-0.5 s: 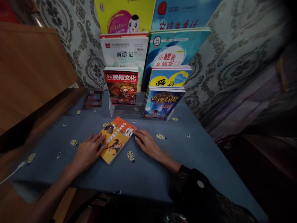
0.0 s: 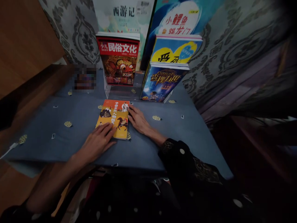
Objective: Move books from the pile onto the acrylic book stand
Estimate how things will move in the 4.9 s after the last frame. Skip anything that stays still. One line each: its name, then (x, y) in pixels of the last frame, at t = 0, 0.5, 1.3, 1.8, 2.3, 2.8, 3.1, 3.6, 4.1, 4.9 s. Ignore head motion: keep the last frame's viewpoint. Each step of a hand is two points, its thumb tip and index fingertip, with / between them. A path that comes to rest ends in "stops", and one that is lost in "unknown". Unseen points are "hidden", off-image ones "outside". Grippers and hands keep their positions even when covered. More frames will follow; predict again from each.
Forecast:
orange and yellow illustrated book: (113, 119) (113, 118) (114, 117) (115, 118) (115, 119) (115, 120) (113, 120) (114, 122) (117, 126) (126, 103)
left hand: (115, 140)/(116, 129) (117, 136)/(120, 130) (120, 137)/(124, 130) (128, 109)/(131, 105) (122, 119)/(126, 111) (111, 109)/(110, 102) (109, 109)/(107, 103) (105, 109)/(102, 106) (108, 109)/(111, 111) (105, 87)/(115, 89)
right hand: (127, 116)/(124, 109) (124, 129)/(120, 125) (126, 142)/(120, 140) (127, 142)/(119, 140) (124, 132)/(118, 126) (120, 113)/(121, 104) (117, 128)/(121, 113) (120, 136)/(123, 120) (127, 133)/(128, 118) (144, 102)/(141, 91)

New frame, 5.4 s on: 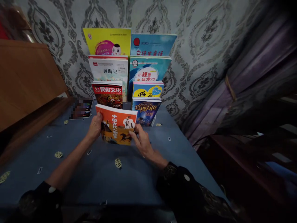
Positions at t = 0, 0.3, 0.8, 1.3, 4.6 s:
orange and yellow illustrated book: (117, 127) (114, 148) (115, 156) (115, 158) (107, 107)
right hand: (130, 132)/(128, 130) (131, 147)/(125, 146) (103, 154)/(98, 146) (112, 141)/(115, 131) (118, 109)/(117, 107)

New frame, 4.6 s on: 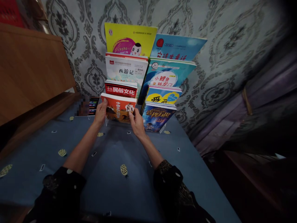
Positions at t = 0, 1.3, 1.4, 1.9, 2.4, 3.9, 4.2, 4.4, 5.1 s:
black book with lion cover: (89, 107) (89, 107) (89, 107) (89, 107) (89, 107) (87, 108) (80, 119) (78, 133) (76, 133)
left hand: (106, 98)/(113, 100) (107, 103)/(109, 102) (107, 103)/(109, 101) (107, 103)/(109, 102) (102, 101)/(104, 99) (96, 110)/(96, 111) (88, 123)/(90, 122) (85, 140)/(94, 135) (80, 140)/(90, 129)
right hand: (129, 112)/(128, 110) (131, 116)/(132, 106) (132, 115)/(132, 106) (132, 116)/(131, 106) (131, 116)/(132, 107) (133, 118)/(131, 117) (128, 120)/(128, 118) (125, 123)/(124, 121) (82, 168)/(80, 157)

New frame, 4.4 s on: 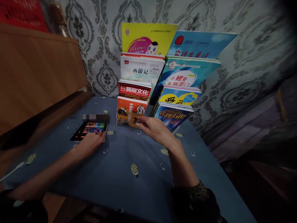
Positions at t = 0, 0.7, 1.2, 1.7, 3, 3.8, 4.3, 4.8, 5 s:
black book with lion cover: (90, 130) (90, 130) (106, 154) (128, 168) (128, 167) (129, 166) (130, 166) (130, 164) (133, 153)
left hand: (97, 137)/(105, 133) (94, 137)/(102, 127) (111, 162)/(114, 150) (124, 166)/(123, 150) (127, 152)/(130, 143) (139, 162)/(145, 152) (138, 199)/(151, 195) (121, 197)/(147, 200) (128, 179)/(148, 182)
right hand: (137, 123)/(136, 120) (95, 163)/(93, 153) (125, 166)/(125, 172) (131, 161)/(127, 153) (134, 159)/(134, 146) (147, 149)/(141, 141) (143, 152)/(139, 145) stops

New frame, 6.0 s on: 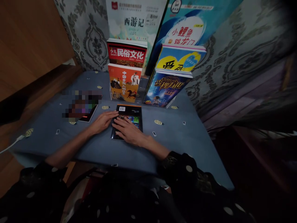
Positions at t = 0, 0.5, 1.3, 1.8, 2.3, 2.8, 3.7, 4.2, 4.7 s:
black book with lion cover: (128, 123) (127, 123) (129, 124) (127, 124) (128, 123) (129, 122) (124, 155) (130, 122) (125, 127)
left hand: (112, 118)/(119, 115) (112, 118)/(120, 115) (140, 114)/(143, 110) (122, 112)/(124, 106) (125, 115)/(127, 108) (141, 149)/(145, 133) (125, 174)/(135, 167) (145, 92)/(129, 100) (121, 107)/(120, 109)
right hand: (116, 132)/(111, 125) (129, 148)/(122, 137) (137, 150)/(131, 138) (133, 134)/(129, 124) (135, 113)/(130, 109) (135, 115)/(131, 110) (148, 154)/(138, 143) (143, 129)/(136, 133) (140, 134)/(138, 125)

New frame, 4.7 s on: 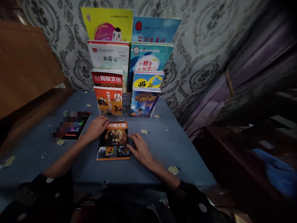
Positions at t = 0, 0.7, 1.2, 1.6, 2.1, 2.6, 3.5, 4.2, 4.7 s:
black book with lion cover: (114, 139) (114, 140) (114, 140) (114, 140) (114, 140) (115, 139) (113, 141) (113, 140) (108, 137)
left hand: (109, 121)/(109, 123) (119, 126)/(122, 124) (120, 128)/(124, 123) (109, 127)/(112, 123) (123, 138)/(127, 130) (122, 163)/(132, 159) (108, 122)/(113, 118) (115, 132)/(119, 126) (125, 140)/(127, 129)
right hand: (128, 145)/(126, 136) (124, 147)/(121, 136) (123, 141)/(121, 132) (124, 127)/(122, 123) (126, 125)/(122, 121) (124, 128)/(122, 121) (101, 151)/(96, 147) (120, 163)/(111, 155) (101, 175)/(94, 174)

